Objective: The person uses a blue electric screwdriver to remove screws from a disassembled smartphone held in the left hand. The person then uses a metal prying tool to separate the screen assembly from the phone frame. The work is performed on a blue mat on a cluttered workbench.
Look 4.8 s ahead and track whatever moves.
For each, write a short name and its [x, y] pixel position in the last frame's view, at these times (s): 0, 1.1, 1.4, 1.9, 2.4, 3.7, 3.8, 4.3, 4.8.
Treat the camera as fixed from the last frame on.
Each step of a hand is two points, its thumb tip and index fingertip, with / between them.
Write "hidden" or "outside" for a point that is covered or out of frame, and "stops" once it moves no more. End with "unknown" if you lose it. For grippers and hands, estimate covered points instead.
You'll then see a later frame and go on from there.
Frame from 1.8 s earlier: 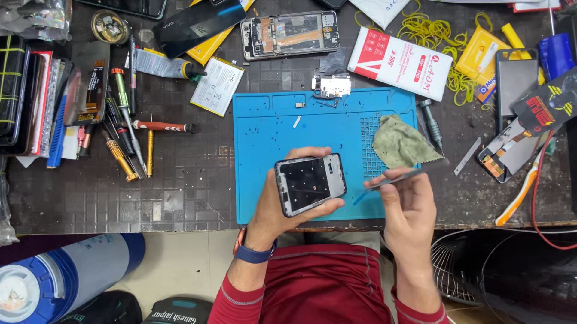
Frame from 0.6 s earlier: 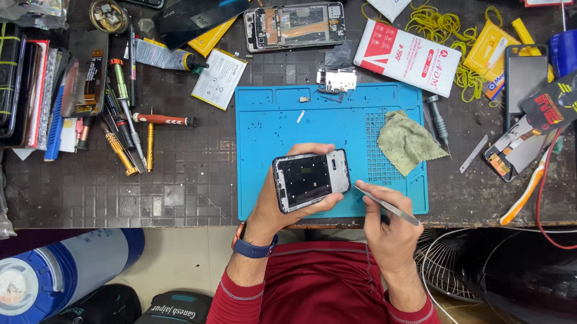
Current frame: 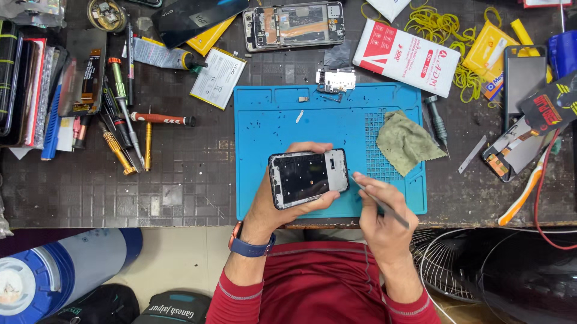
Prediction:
black and silver phone frame: [308, 178] [308, 179] [309, 179] [307, 180] [308, 179] [312, 169] [315, 169] [317, 163] [317, 163]
metal tweezers: [380, 202] [381, 189] [387, 187] [387, 185] [393, 184] [391, 198] [402, 202] [393, 208] [388, 207]
left hand: [339, 199]/[327, 153] [338, 199]/[325, 152] [338, 200]/[324, 154] [338, 200]/[325, 153] [339, 201]/[325, 155] [311, 167]/[311, 183] [314, 165]/[310, 179] [316, 157]/[314, 169] [316, 154]/[313, 164]
right hand: [363, 189]/[372, 186] [364, 178]/[371, 173] [366, 176]/[374, 173] [365, 179]/[370, 174] [366, 182]/[379, 178] [365, 194]/[374, 187] [374, 197]/[385, 189] [366, 206]/[377, 198] [363, 206]/[374, 197]

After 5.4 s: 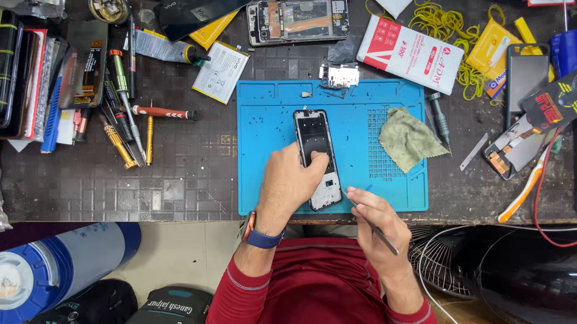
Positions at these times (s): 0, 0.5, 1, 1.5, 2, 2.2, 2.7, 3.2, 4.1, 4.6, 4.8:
metal tweezers: [376, 229] [374, 224] [372, 223] [373, 221] [373, 217] [374, 221] [367, 198] [366, 192] [363, 173] [361, 202] [356, 203]
right hand: [353, 206]/[362, 203] [353, 203]/[360, 199] [354, 202]/[360, 198] [354, 201]/[362, 199] [356, 198]/[362, 195] [355, 204]/[363, 201] [351, 180]/[358, 183] [348, 174]/[355, 172] [348, 164]/[354, 160] [345, 183]/[351, 183] [345, 182]/[347, 182]

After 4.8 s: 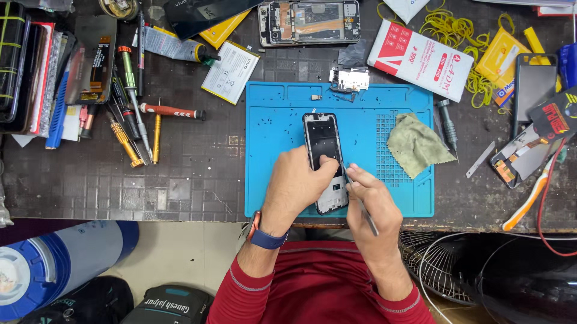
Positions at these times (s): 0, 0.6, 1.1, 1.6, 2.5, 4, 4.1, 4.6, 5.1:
metal tweezers: [363, 207] [360, 200] [365, 205] [366, 206] [369, 204] [371, 193] [372, 200] [373, 200] [372, 186]
right hand: [352, 186]/[355, 187] [349, 181]/[354, 181] [352, 185]/[358, 188] [353, 186]/[360, 189] [353, 184]/[364, 188] [356, 178]/[364, 178] [358, 181]/[364, 182] [358, 180]/[364, 181] [356, 170]/[362, 169]

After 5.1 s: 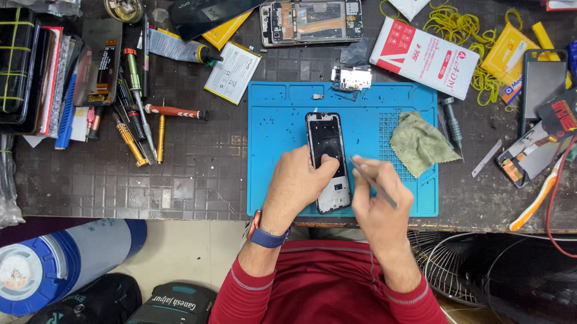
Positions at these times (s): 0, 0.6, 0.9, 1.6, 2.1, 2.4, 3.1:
black and silver phone frame: [328, 162] [328, 161] [327, 162] [329, 164] [328, 162] [328, 168] [328, 177]
metal tweezers: [374, 184] [370, 178] [373, 167] [374, 168] [374, 166] [374, 177] [388, 178]
left hand: [330, 157]/[324, 164] [329, 155]/[322, 164] [329, 156]/[322, 165] [330, 157]/[323, 163] [330, 156]/[322, 162] [328, 154]/[321, 150] [332, 165]/[328, 157]
right hand: [358, 169]/[364, 168] [358, 164]/[363, 161] [360, 157]/[364, 152] [360, 157]/[364, 152] [359, 153]/[366, 151] [356, 163]/[361, 156] [363, 169]/[370, 164]

